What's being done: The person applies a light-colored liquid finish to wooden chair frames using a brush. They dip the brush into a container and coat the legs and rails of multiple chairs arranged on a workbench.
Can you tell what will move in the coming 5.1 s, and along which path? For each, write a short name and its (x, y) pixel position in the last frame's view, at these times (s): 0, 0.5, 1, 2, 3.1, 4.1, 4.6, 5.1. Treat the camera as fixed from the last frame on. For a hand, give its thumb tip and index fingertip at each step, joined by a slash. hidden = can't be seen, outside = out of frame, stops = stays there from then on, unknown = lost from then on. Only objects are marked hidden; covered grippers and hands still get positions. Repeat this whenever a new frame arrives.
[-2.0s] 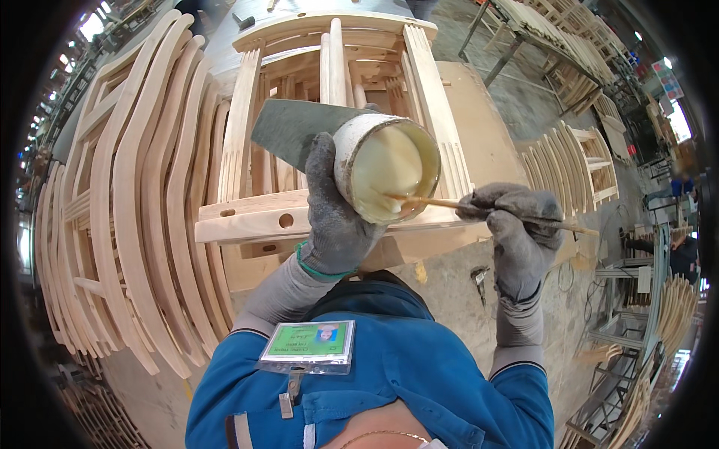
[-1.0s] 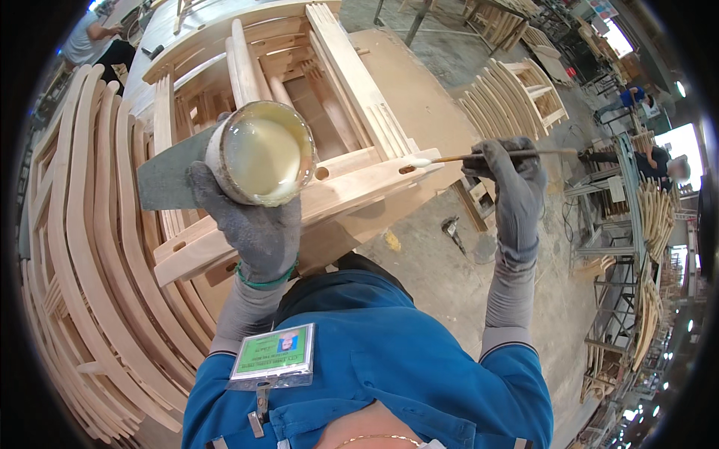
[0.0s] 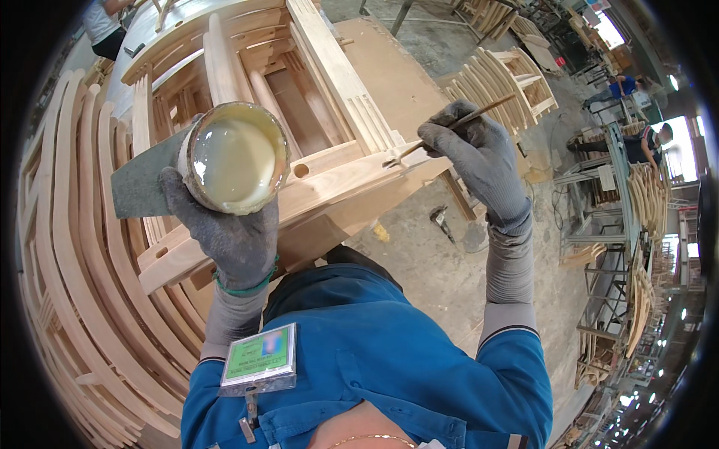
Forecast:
white glue cup: (234, 158) (232, 159) (126, 213) (128, 322) (140, 197) (196, 190) (177, 213) (156, 228)
thin wooden glue brush: (452, 127) (454, 127) (484, 114) (343, 40) (233, 62) (327, 224) (334, 111) (314, 118)
gray-green sandpaper sheet: (144, 184) (141, 183) (81, 249) (119, 363) (88, 237) (125, 223) (118, 247) (107, 270)
wooden chair frame with rails: (233, 95) (233, 95) (233, 95) (234, 99) (222, 70) stops
left hand: (166, 188)/(195, 132) (162, 192)/(190, 137) (93, 233)/(109, 176) (118, 344)/(111, 309) (103, 238)/(116, 184) (146, 219)/(163, 165) (134, 249)/(146, 198) (122, 269)/(129, 221)
right hand: (428, 131)/(430, 133) (423, 129)/(430, 133) (493, 113)/(482, 99) (320, 53)/(326, 24) (240, 56)/(229, 35) (340, 237)/(351, 209) (312, 115)/(323, 117) (288, 143)/(307, 134)

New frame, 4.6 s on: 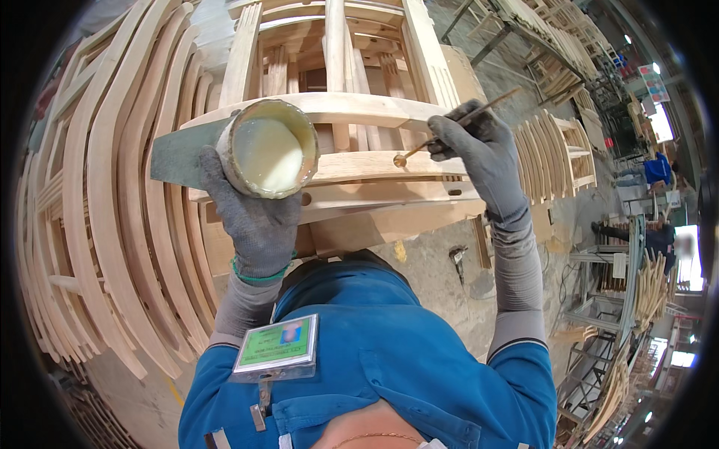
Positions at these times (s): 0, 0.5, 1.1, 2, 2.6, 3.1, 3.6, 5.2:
white glue cup: (270, 149) (238, 155) (309, 147) (295, 105) (175, 120) (165, 138) (148, 183) (139, 161)
thin wooden glue brush: (458, 123) (444, 122) (469, 163) (426, 119) outside outside outside (234, 172)
gray-green sandpaper sheet: (185, 155) (158, 173) (210, 140) (209, 125) (114, 138) (105, 162) (91, 230) (110, 225)
left hand: (205, 164)/(240, 121) (179, 179)/(206, 135) (244, 149)/(268, 114) (231, 118)/(266, 77) (129, 140)/(157, 92) (125, 160)/(147, 116) (112, 225)/(125, 160) (166, 172)/(110, 187)
right hand: (442, 119)/(444, 124) (416, 132)/(428, 132) (456, 172)/(474, 153) (459, 123)/(456, 115) outside outside outside (239, 169)/(246, 153)

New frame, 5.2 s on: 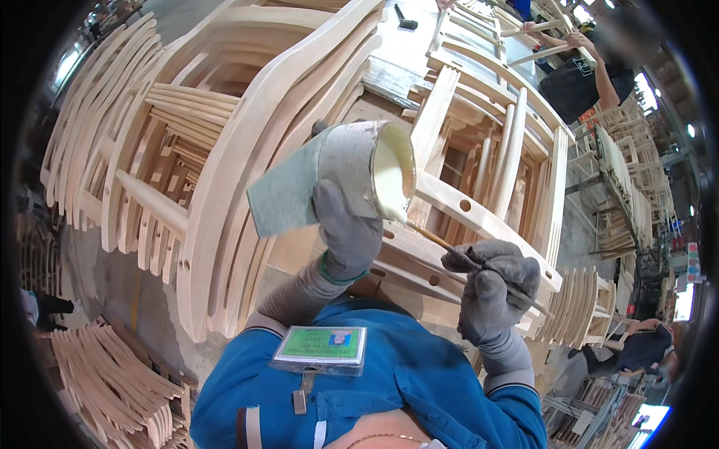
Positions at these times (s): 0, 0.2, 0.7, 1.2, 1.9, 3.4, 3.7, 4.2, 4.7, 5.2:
white glue cup: (368, 169) (360, 150) (324, 128) (328, 134) (335, 135) (342, 133) (368, 177) (360, 199) (353, 200) (324, 194)
thin wooden glue brush: (474, 265) (469, 158) (498, 52) (493, 54) (477, 38) (488, 107) (464, 210) (439, 254) (429, 275) (452, 257)
gray-green sandpaper sheet: (284, 194) (280, 152) (260, 113) (267, 118) (276, 116) (274, 110) (297, 133) (276, 161) (269, 175) (259, 181)
left hand: (392, 204)/(308, 158) (329, 158)/(320, 120) (302, 127)/(295, 101) (281, 125)/(306, 111) (288, 122)/(319, 111) (327, 154)/(296, 110) (311, 144)/(361, 136) (336, 211)/(327, 163) (307, 195)/(323, 146) (287, 196)/(299, 167)
right hand: (483, 269)/(489, 260) (508, 171)/(498, 165) (498, 39)/(499, 48) (490, 41)/(491, 50) (466, 32)/(473, 39) (522, 93)/(510, 89) (485, 219)/(494, 199) (460, 269)/(473, 256) (439, 287)/(453, 280) (469, 261)/(473, 253)

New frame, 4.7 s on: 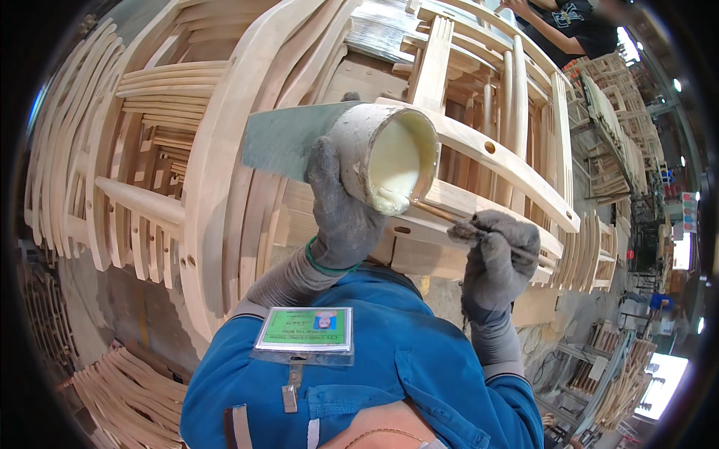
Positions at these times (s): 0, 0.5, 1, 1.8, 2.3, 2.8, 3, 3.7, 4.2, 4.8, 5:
white glue cup: (385, 157) (340, 158) (333, 161) (335, 162) (337, 164) (335, 164) (333, 164) (306, 172) (350, 288) (349, 361) (297, 399)
thin wooden glue brush: (477, 231) (491, 209) (493, 197) (461, 159) (468, 166) (493, 202) (472, 198) (482, 253) (506, 292) (483, 311) (450, 314)
gray-green sandpaper sheet: (281, 140) (262, 155) (257, 150) (259, 149) (260, 148) (259, 145) (257, 145) (229, 163) (282, 290) (275, 365) (234, 409)
left hand: (337, 155)/(337, 102) (299, 166)/(304, 133) (278, 157)/(310, 130) (320, 186)/(294, 146) (292, 168)/(302, 138) (320, 176)/(296, 140) (288, 169)/(294, 140) (252, 174)/(284, 140) (303, 300)/(339, 257) (299, 370)/(334, 329) (297, 420)/(259, 371)
right hand: (490, 242)/(502, 233) (510, 212)/(511, 204) (482, 190)/(487, 183) (424, 161)/(445, 170) (437, 169)/(449, 169) (490, 195)/(496, 189) (480, 196)/(481, 192) (496, 253)/(492, 247) (512, 298)/(516, 287) (505, 316)/(500, 312) (471, 316)/(466, 312)

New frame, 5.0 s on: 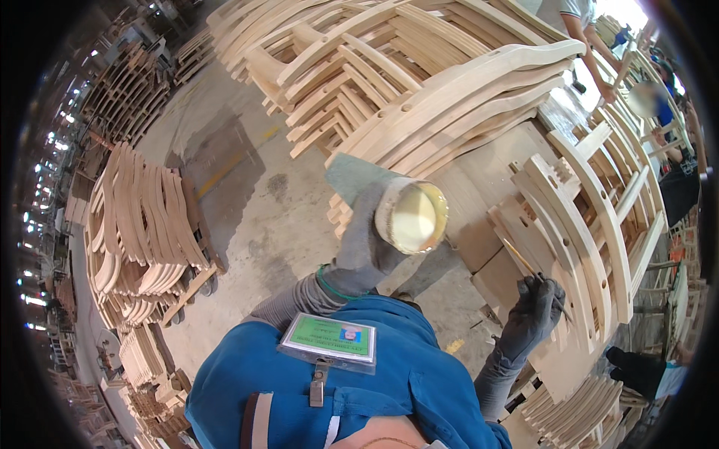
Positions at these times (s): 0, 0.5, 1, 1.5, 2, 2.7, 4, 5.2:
white glue cup: (411, 216) (333, 145) (294, 84) (317, 80) (325, 97) (311, 87) (283, 47) (277, 46)
thin wooden glue brush: (535, 276) (391, 170) (290, 143) (315, 123) (434, 95) (430, 88) (260, 66) (330, 14)
gray-green sandpaper sheet: (352, 178) (278, 119) (250, 93) (285, 69) (292, 77) (275, 72) (254, 49) (251, 43)
left hand: (398, 225)/(404, 177) (316, 154)/(314, 119) (269, 96)/(290, 76) (301, 97)/(305, 70) (312, 109)/(311, 82) (301, 104)/(293, 74) (259, 42)/(286, 37) (278, 58)/(264, 41)
right hand: (549, 287)/(547, 282) (373, 174)/(385, 155) (290, 156)/(291, 133) (311, 128)/(329, 126) (427, 90)/(433, 95) (413, 83)/(422, 97) (249, 77)/(254, 66) (318, 23)/(325, 23)

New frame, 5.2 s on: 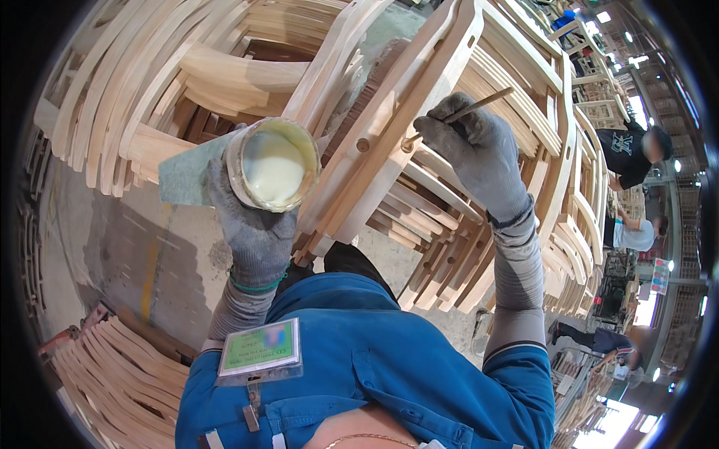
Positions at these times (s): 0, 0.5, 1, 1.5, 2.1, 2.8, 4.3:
white glue cup: (273, 165) (279, 166) (312, 164) (328, 150) (376, 151) (310, 134) (290, 129)
thin wooden glue brush: (458, 114) (465, 120) (495, 180) (428, 295) (471, 275) (531, 27) (514, 37)
gray-green sandpaper sheet: (188, 176) (192, 174) (213, 163) (225, 196) (261, 177) (219, 147) (194, 149)
left hand: (299, 198)/(221, 158) (296, 194)/(235, 154) (301, 202)/(259, 142) (289, 171)/(305, 117) (316, 157)/(353, 110) (345, 169)/(258, 118) (321, 157)/(246, 105)
right hand: (426, 129)/(427, 122) (430, 126)/(440, 130) (498, 184)/(508, 164) (438, 322)/(441, 297) (470, 289)/(492, 271) (524, 21)/(515, 24) (502, 36)/(500, 33)

